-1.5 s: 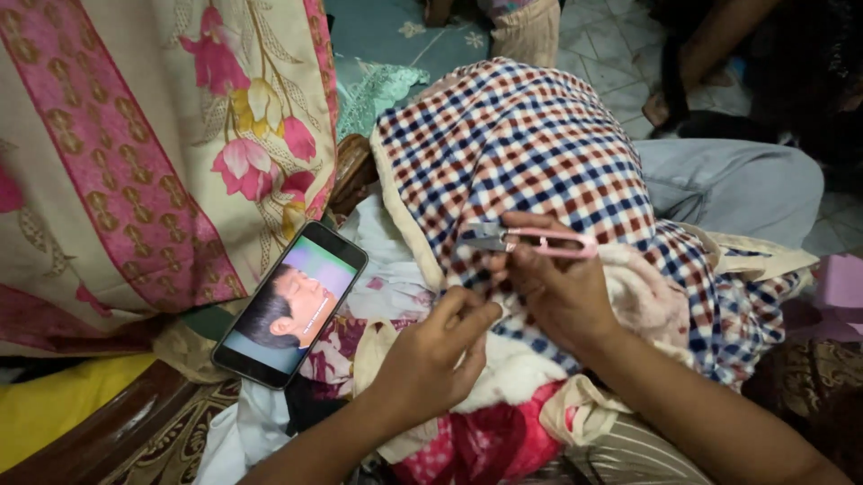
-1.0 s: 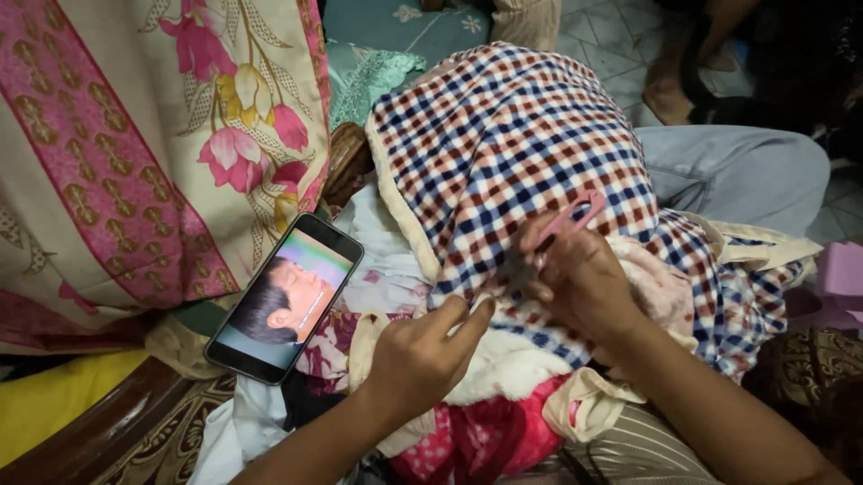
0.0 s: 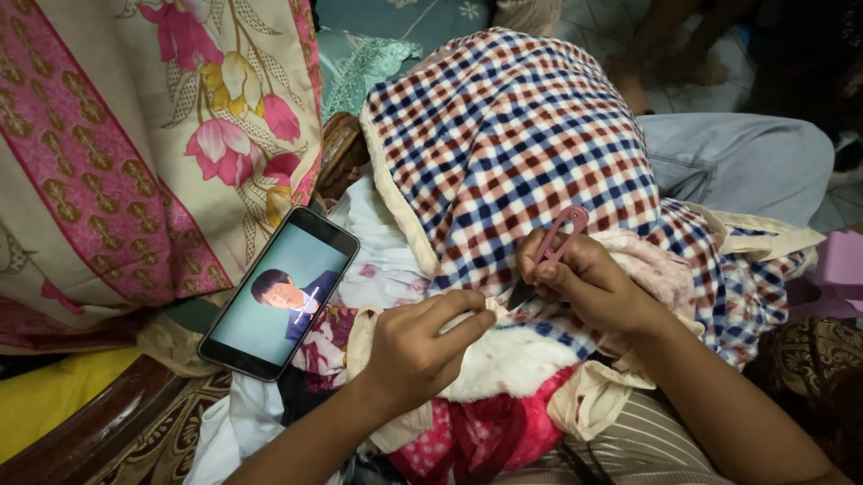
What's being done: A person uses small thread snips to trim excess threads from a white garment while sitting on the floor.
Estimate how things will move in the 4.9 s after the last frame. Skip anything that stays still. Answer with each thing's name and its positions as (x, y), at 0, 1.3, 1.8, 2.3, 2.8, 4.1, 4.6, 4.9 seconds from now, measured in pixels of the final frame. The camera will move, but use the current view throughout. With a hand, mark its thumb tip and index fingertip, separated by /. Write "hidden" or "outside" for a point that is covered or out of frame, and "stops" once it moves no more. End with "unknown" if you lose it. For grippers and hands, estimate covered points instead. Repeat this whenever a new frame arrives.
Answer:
pink thread snips: (547, 256) (542, 265) (542, 265) (545, 269) (543, 273) stops
left hand: (460, 310)/(490, 316) (460, 320)/(485, 330) (459, 326)/(482, 334) (458, 342)/(479, 349) (458, 343)/(478, 351) (464, 348)/(473, 358) stops
right hand: (540, 267)/(522, 278) (535, 278)/(518, 287) (532, 277)/(516, 288) (546, 277)/(527, 291) (538, 281)/(521, 297) (529, 291)/(515, 300) (539, 287)/(523, 303) (537, 288)/(522, 305)

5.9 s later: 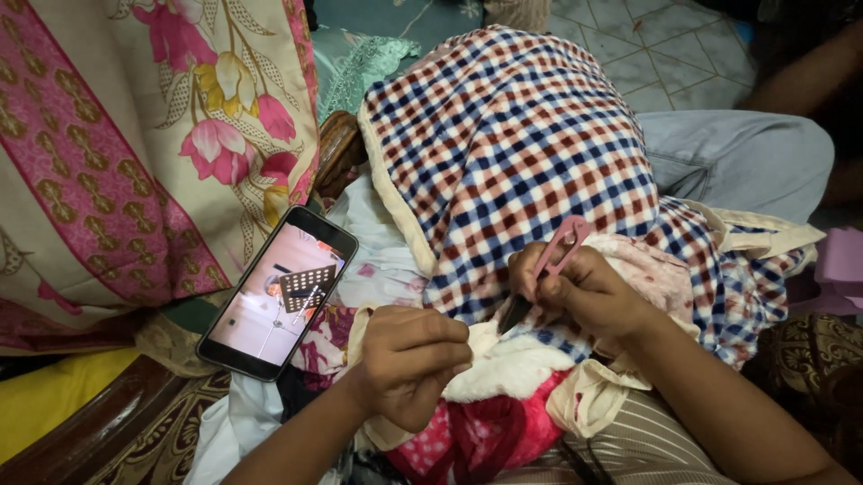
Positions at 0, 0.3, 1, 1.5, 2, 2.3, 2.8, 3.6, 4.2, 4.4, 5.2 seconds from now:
pink thread snips: (545, 272) (539, 276) (544, 277) (536, 285) (540, 281) (537, 286) (539, 284) (592, 223) (558, 246) (546, 260) (537, 274)
left hand: (466, 356)/(467, 363) (466, 356)/(467, 363) (460, 362)/(460, 366) (459, 364)/(461, 367) (455, 366)/(457, 369) (455, 370)/(456, 370) (449, 367)/(452, 370) (476, 340)/(462, 331) (481, 304)/(475, 322) (470, 312)/(476, 323) (467, 322)/(477, 325)
right hand: (545, 281)/(526, 299) (535, 286)/(518, 300) (541, 288)/(527, 306) (531, 302)/(515, 308) (536, 292)/(521, 304) (529, 305)/(514, 310) (537, 297)/(516, 309) (625, 201)/(582, 224) (571, 231)/(533, 258) (543, 259)/(519, 278) (529, 282)/(516, 295)

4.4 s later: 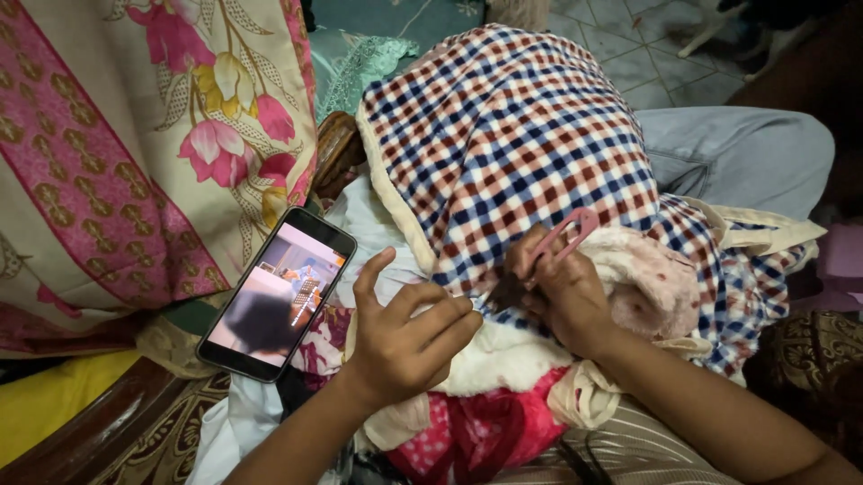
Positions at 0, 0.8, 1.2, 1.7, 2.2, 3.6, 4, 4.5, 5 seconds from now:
pink thread snips: (545, 257) (536, 272) (534, 272) (533, 270) (536, 273) (546, 260) (544, 267) (542, 275) (536, 275)
white fleece garment with cream trim: (499, 357) (498, 358) (498, 359) (498, 359) (500, 360) (529, 359) (519, 367) (513, 366) (509, 364)
left hand: (469, 310)/(475, 322) (466, 320)/(476, 324) (463, 325)/(474, 329) (462, 326)/(474, 332) (462, 326)/(474, 331) (478, 331)/(489, 330) (485, 340)/(487, 339) (478, 338)/(483, 340) (467, 333)/(481, 341)
right hand: (542, 257)/(518, 276) (528, 280)/(515, 293) (531, 277)/(514, 288) (527, 278)/(510, 290) (533, 278)/(516, 290) (553, 258)/(527, 278) (547, 266)/(525, 284) (543, 280)/(518, 294) (534, 284)/(514, 294)

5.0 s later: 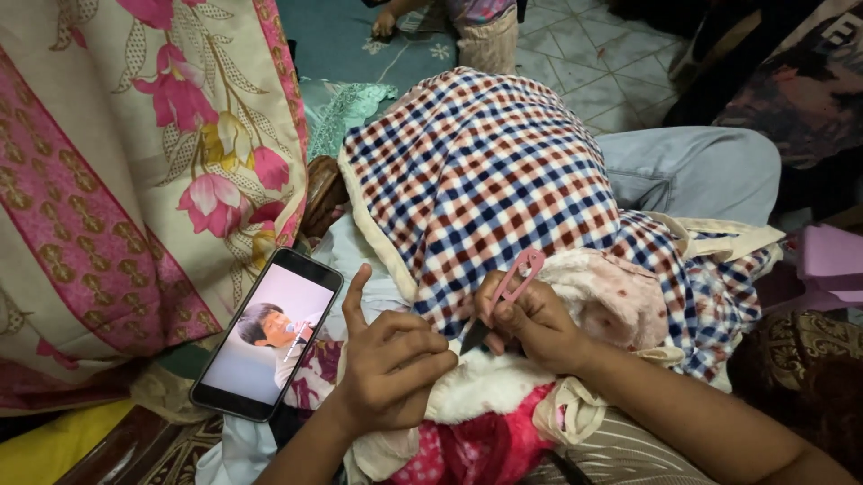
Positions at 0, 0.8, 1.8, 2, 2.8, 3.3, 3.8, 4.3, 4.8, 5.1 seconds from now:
pink thread snips: (502, 299) (503, 301) (505, 301) (503, 304) (502, 307) (500, 308) (504, 302) (508, 283) (488, 300) (488, 305)
left hand: (438, 357)/(453, 364) (428, 357)/(441, 371) (434, 358)/(437, 371) (435, 357)/(436, 372) (436, 359)/(434, 369) (437, 360)/(431, 369) (438, 382)/(465, 373) (437, 366)/(459, 368) (425, 360)/(445, 374) (428, 362)/(445, 377)
right hand: (499, 307)/(484, 318) (507, 305)/(489, 322) (510, 304)/(491, 322) (506, 313)/(489, 326) (503, 321)/(488, 332) (506, 319)/(485, 330) (509, 309)/(488, 323) (529, 252)/(494, 298) (489, 301)/(472, 321) (489, 306)/(473, 324)

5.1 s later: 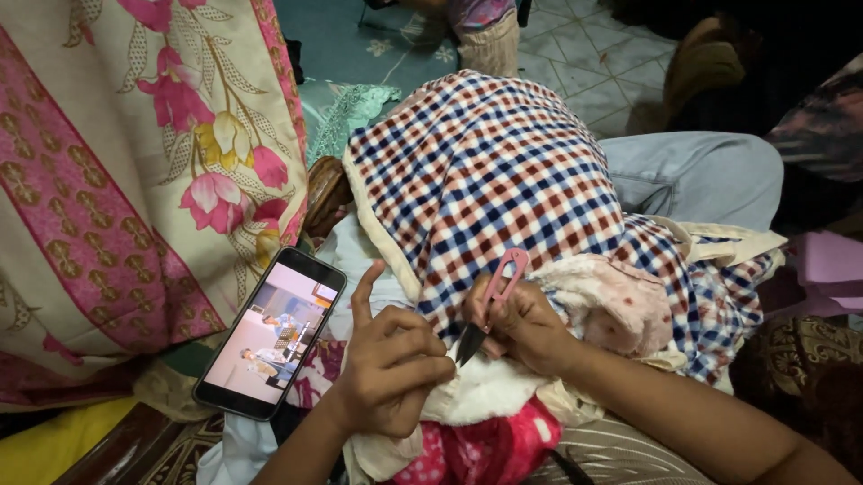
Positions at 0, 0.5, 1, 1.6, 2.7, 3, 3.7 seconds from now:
pink thread snips: (492, 304) (492, 306) (494, 304) (491, 309) (488, 315) (491, 312) (484, 324)
left hand: (432, 361)/(449, 376) (436, 357)/(450, 373) (435, 363)/(441, 382) (436, 364)/(439, 384) (431, 369)/(441, 389) (427, 374)/(436, 391) (428, 379)/(436, 389)
right hand: (494, 306)/(476, 324) (493, 311)/(476, 327) (499, 307)/(483, 327) (492, 314)/(480, 334) (486, 324)/(473, 339) (492, 316)/(479, 336) (482, 334)/(470, 348)

